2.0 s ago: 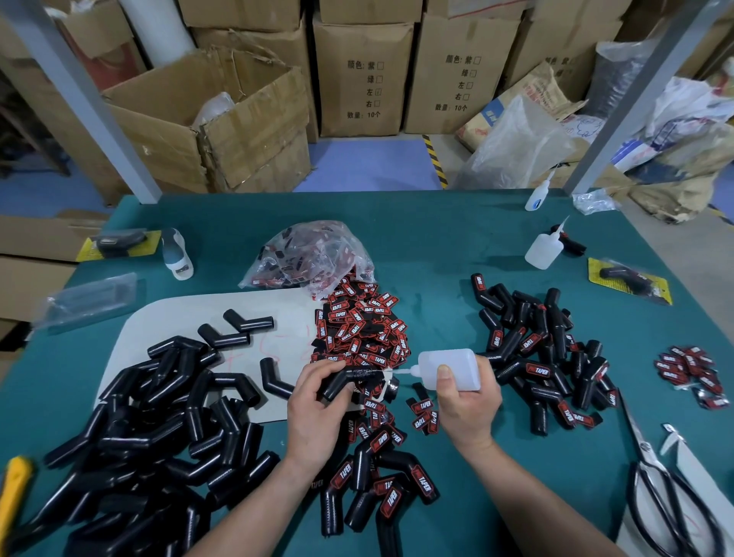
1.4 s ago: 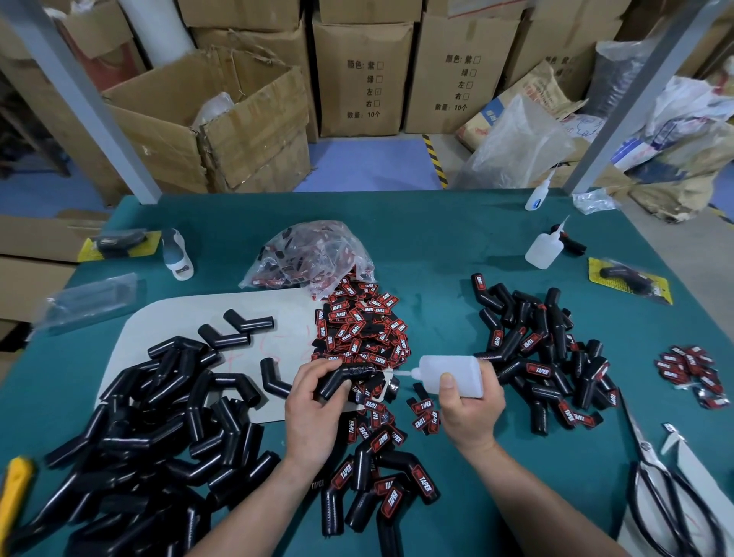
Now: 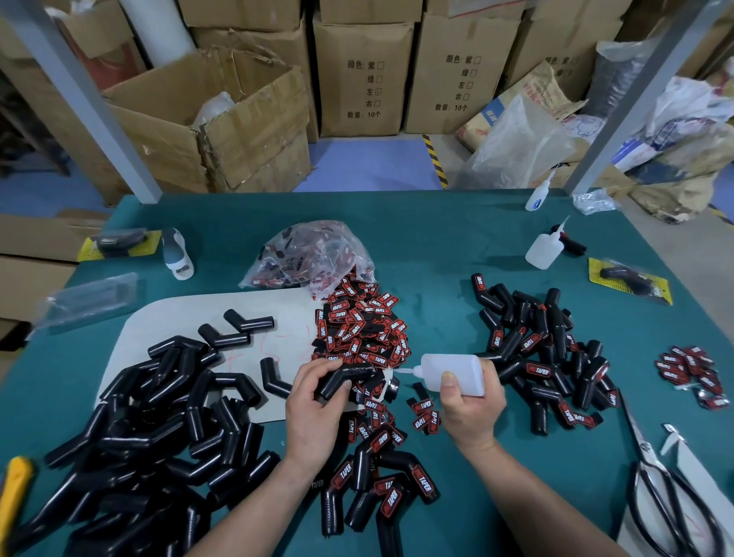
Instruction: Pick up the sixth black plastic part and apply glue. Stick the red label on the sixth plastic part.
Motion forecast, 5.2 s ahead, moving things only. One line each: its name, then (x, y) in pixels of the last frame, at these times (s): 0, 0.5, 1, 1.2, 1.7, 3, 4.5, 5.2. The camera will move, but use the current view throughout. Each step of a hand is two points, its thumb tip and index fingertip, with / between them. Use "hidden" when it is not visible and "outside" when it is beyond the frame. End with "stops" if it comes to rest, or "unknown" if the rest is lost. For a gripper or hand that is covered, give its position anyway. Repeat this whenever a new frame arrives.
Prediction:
white squeeze glue bottle: (451, 373) (419, 347) (429, 354) stops
left hand: (347, 384)/(345, 364) (342, 382)/(331, 362) (338, 377)/(327, 361) (335, 377)/(325, 361) (340, 379)/(329, 360) (347, 381)/(333, 361) (359, 391)/(351, 366) (354, 388)/(351, 364)
right hand: (446, 368)/(456, 366) (414, 359)/(420, 349) (418, 368)/(430, 356) (422, 356)/(448, 335) (367, 392)/(373, 373) (380, 386)/(375, 381) (373, 381)/(371, 378) (371, 383)/(369, 380)

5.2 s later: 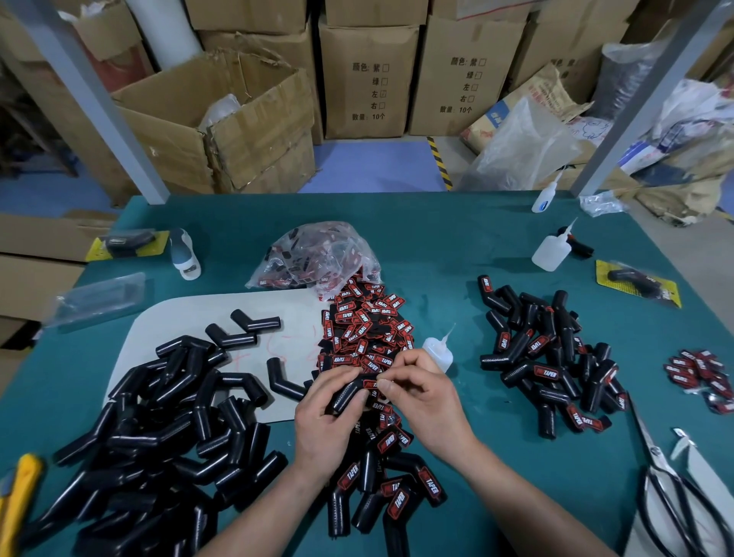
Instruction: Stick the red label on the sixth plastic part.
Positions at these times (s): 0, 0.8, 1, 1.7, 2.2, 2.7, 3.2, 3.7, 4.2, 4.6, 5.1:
right hand: (378, 384)/(376, 381) (399, 362)/(395, 359) (382, 378)/(381, 382) (371, 390)/(381, 407) (377, 383)/(375, 393) (380, 381)/(380, 405) (374, 388)/(383, 411) (380, 382)/(381, 412) (375, 388)/(373, 403) stops

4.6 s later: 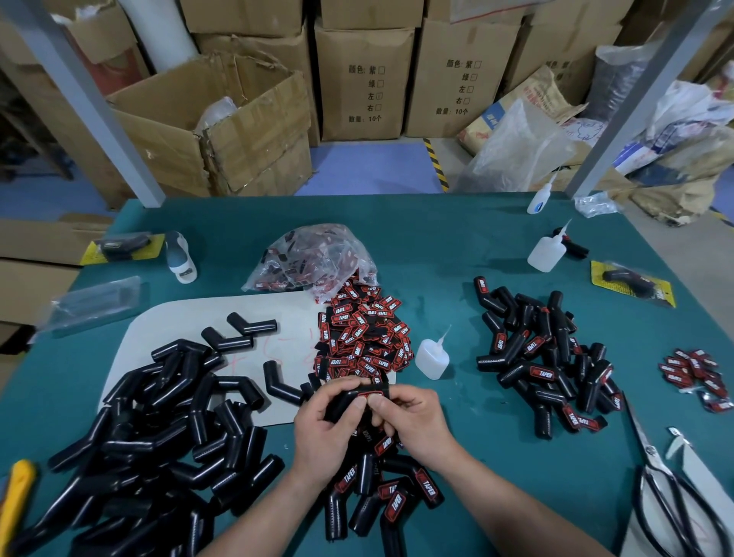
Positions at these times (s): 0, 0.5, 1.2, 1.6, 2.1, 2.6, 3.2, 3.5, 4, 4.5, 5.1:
left hand: (358, 395)/(357, 378) (360, 401)/(352, 380) (366, 401)/(368, 390) (365, 399)/(367, 388) (358, 394)/(360, 384) (366, 400)/(364, 388) (365, 400)/(363, 389) (365, 400)/(363, 388) (362, 397)/(359, 388) (368, 402)/(366, 383) (372, 411)/(368, 382)
right hand: (370, 393)/(368, 408) (371, 393)/(367, 405) (376, 392)/(398, 422) (374, 387)/(395, 421) (373, 393)/(381, 415) (378, 387)/(390, 415) (381, 387)/(392, 418) (375, 391)/(377, 408) (385, 378)/(388, 420) (376, 387)/(379, 418) (368, 400)/(370, 409)

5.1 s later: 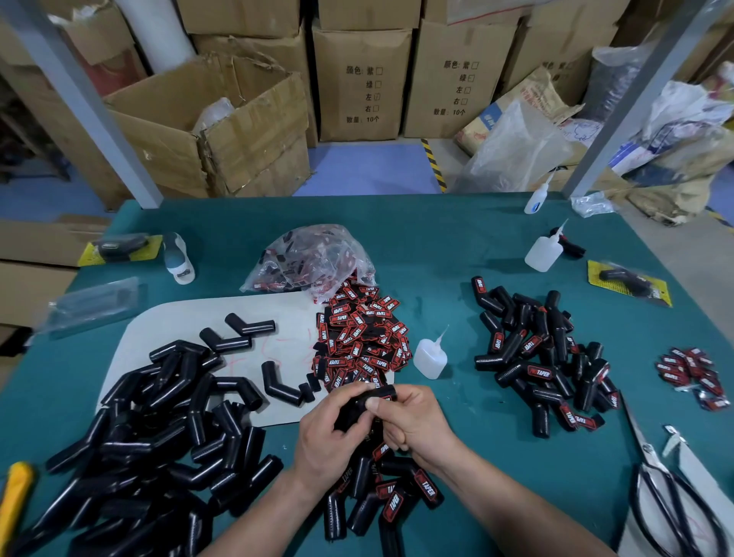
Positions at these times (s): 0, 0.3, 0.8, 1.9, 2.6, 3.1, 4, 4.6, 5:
left hand: (370, 411)/(366, 382) (370, 407)/(366, 378) (356, 396)/(355, 389) (361, 399)/(358, 399) (352, 389)/(356, 386) (357, 400)/(354, 384) (361, 400)/(358, 380) (354, 393)/(351, 376) (357, 394)/(356, 379)
right hand: (366, 400)/(369, 409) (374, 383)/(385, 427) (373, 392)/(371, 401) (361, 405)/(362, 409) (364, 397)/(367, 401) (373, 394)/(371, 402) (370, 397)/(368, 410) (382, 384)/(372, 406) (377, 388)/(379, 411)

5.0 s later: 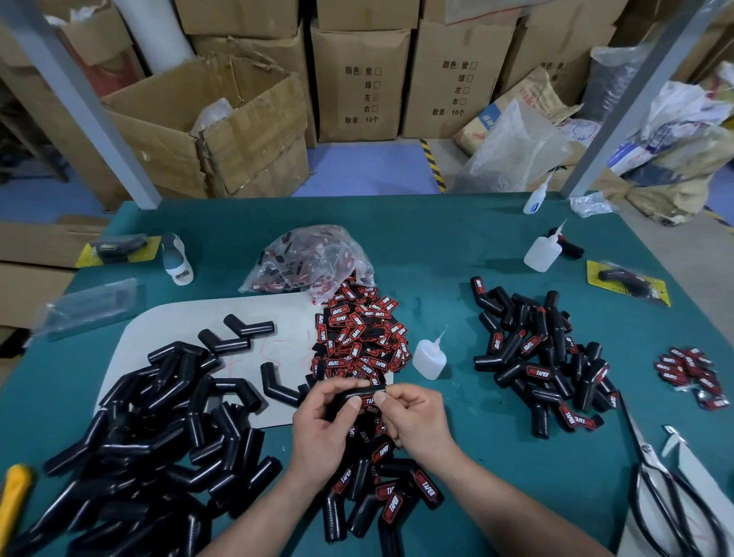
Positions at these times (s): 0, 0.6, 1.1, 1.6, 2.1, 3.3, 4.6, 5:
black angled plastic part: (352, 395) (355, 400) (350, 397) (359, 398) (355, 396) (350, 390) (367, 398) (364, 400)
small red label: (367, 402) (365, 402) (364, 402) (375, 397) (371, 397) (367, 387) (388, 396) (379, 394)
left hand: (356, 396)/(355, 380) (357, 400)/(358, 383) (350, 395)/(353, 381) (360, 408)/(368, 388) (357, 399)/(362, 389) (359, 395)/(358, 380) (366, 409)/(371, 377) (369, 404)/(368, 387)
right hand: (376, 389)/(379, 412) (365, 400)/(362, 409) (372, 391)/(372, 418) (364, 398)/(366, 407) (364, 400)/(364, 409) (375, 390)/(374, 396) (371, 393)/(370, 401) (369, 397)/(366, 406)

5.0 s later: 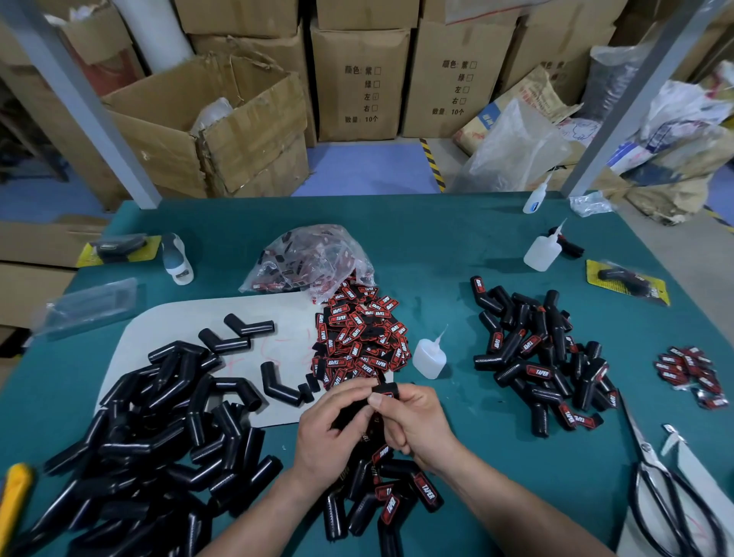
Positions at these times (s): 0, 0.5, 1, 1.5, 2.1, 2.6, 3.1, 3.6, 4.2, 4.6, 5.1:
black angled plastic part: (365, 400) (355, 394) (355, 394) (354, 396) (355, 398) (356, 402) (358, 397) (355, 395) (367, 464) stops
small red label: (379, 393) (368, 391) (370, 390) (370, 390) (371, 393) (372, 396) (380, 391) (373, 390) (366, 435) hidden hidden
black angled plastic part: (239, 387) (239, 387) (239, 387) (239, 387) (239, 387) (239, 387) (239, 387) (239, 387) (239, 387) (291, 382) (361, 390)
black angled plastic part: (273, 387) (273, 387) (273, 387) (273, 387) (273, 387) (273, 387) (273, 387) (273, 387) (268, 371) (260, 382) (260, 382)
left hand: (369, 403)/(368, 386) (357, 396)/(356, 378) (360, 397)/(360, 381) (363, 395)/(363, 380) (361, 399)/(365, 381) (362, 399)/(369, 384) (367, 401)/(366, 372) (362, 399)/(367, 383) (317, 384)/(318, 368) (300, 402)/(324, 376) (350, 383)/(340, 354)
right hand: (369, 396)/(366, 405) (372, 384)/(381, 412) (377, 380)/(376, 402) (375, 384)/(377, 411) (368, 398)/(370, 405) (377, 384)/(387, 420) (366, 395)/(376, 410) (386, 373)/(380, 415) (362, 414)/(367, 401) (364, 400)/(362, 397) (363, 403)/(370, 380)

